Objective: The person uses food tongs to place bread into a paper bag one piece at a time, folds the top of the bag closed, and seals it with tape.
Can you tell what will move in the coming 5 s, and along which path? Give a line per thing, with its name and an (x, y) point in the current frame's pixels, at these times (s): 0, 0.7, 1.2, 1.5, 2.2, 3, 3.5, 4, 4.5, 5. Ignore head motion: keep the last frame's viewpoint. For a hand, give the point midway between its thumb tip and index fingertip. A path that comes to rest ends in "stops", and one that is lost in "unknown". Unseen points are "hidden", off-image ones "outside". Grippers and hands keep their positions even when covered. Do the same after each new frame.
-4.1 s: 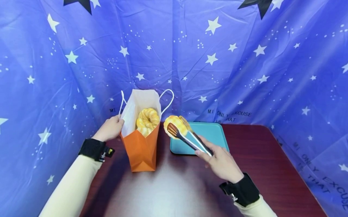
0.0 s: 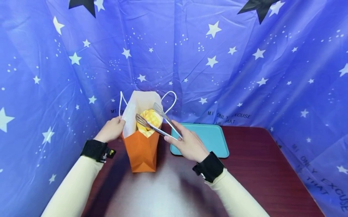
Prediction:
metal food tongs: (161, 126) (170, 129) (179, 132) (189, 134) (215, 136) (235, 142) (241, 145) (245, 150) stops
right hand: (170, 128) (179, 132) (188, 137) (198, 140) (223, 144) (242, 149) (248, 153) (252, 155) (252, 158) (252, 160)

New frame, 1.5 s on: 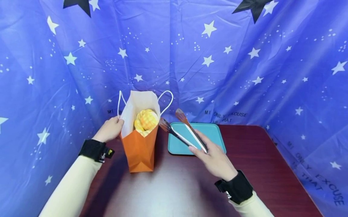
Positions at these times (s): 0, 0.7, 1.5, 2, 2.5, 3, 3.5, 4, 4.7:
metal food tongs: (186, 133) (211, 135) (231, 141) (237, 144) (241, 148) stops
right hand: (195, 138) (220, 142) (239, 148) (245, 151) (249, 153) (249, 156) stops

